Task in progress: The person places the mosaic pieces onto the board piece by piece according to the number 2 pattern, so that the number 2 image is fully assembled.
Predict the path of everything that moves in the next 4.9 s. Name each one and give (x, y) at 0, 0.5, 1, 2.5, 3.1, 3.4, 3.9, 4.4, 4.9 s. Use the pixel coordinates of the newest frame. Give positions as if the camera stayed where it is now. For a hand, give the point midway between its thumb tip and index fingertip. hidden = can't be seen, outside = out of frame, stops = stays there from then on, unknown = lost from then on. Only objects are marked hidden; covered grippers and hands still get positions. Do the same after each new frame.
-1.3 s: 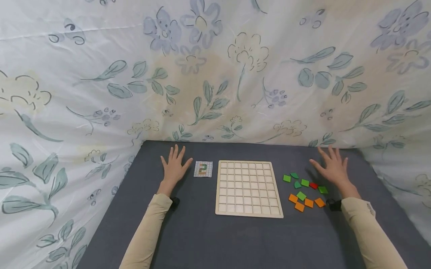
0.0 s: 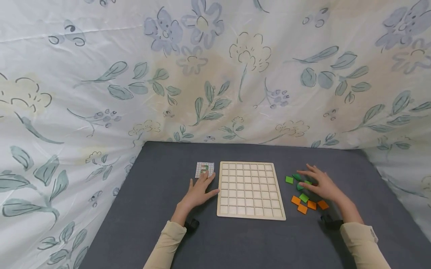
orange square tile: (296, 200) (296, 200) (296, 200) (292, 196) (279, 186) (271, 182) (261, 180) (252, 176) (246, 174)
left hand: (218, 182) (222, 193) unknown
right hand: (302, 179) (300, 191) (299, 198) (296, 198) (283, 188) (274, 184) (265, 182) (256, 178) (249, 175)

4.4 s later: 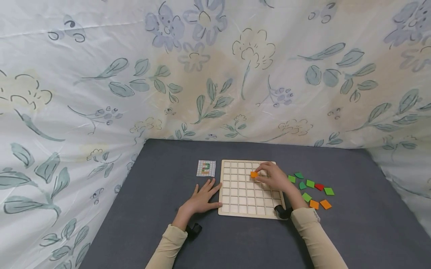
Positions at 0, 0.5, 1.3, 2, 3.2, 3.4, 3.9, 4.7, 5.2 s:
orange square tile: (254, 175) (248, 173) (243, 171) stops
right hand: (258, 177) (251, 174) (245, 172) (245, 172) (246, 172) (248, 172) (259, 174) (283, 176) (293, 179)

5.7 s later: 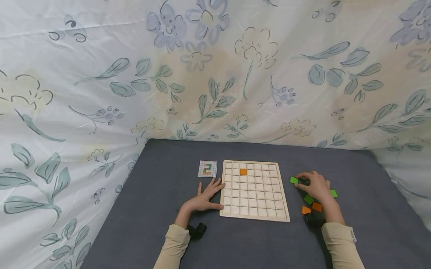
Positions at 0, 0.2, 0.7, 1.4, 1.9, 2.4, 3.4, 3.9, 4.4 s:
light green square tile: (294, 180) (294, 180) (288, 177) (273, 174) (261, 174) (255, 173) (251, 172) stops
right hand: (299, 182) (299, 182) (293, 178) (276, 175) (265, 175) (257, 173) (254, 173) (260, 172) (267, 172)

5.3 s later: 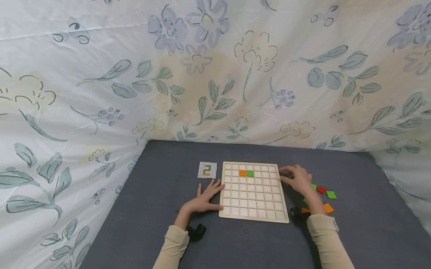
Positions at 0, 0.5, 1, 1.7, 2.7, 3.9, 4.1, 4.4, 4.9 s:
dark green quarter-circle tile: (301, 178) (301, 178) (301, 178) (301, 178) (300, 178) (293, 175) (289, 175) (284, 174) (277, 175)
right hand: (283, 175) (292, 176) (299, 179) (303, 180) (302, 178) (296, 176) (292, 175) (287, 175) (279, 175)

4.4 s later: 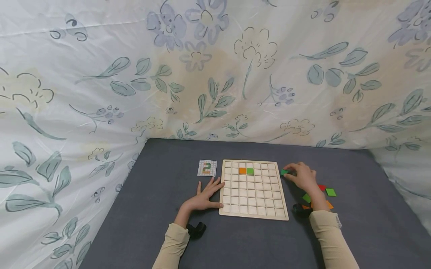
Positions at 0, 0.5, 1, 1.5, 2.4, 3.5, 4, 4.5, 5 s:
dark green quarter-circle tile: (284, 172) (277, 172) (272, 173) (266, 174) (261, 174) (259, 173) stops
right hand: (287, 173) (279, 173) (274, 174) (268, 175) (264, 173) (261, 174) (259, 172) (260, 172) (264, 171)

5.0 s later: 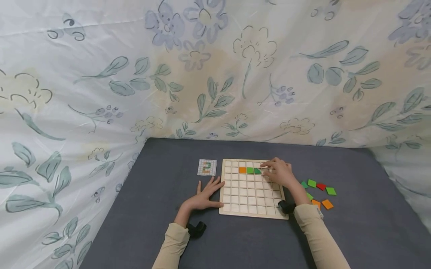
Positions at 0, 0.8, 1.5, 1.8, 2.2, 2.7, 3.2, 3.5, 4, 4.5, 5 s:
light green square tile: (312, 183) (312, 183) (312, 183) (312, 183) (312, 183) (312, 183) (311, 184) (311, 183) (300, 179) (280, 176) (266, 178)
right hand: (264, 170) (275, 173) (290, 174) (296, 174) (302, 179) (311, 184) (316, 186) (316, 186) (305, 181) (284, 178) (269, 179)

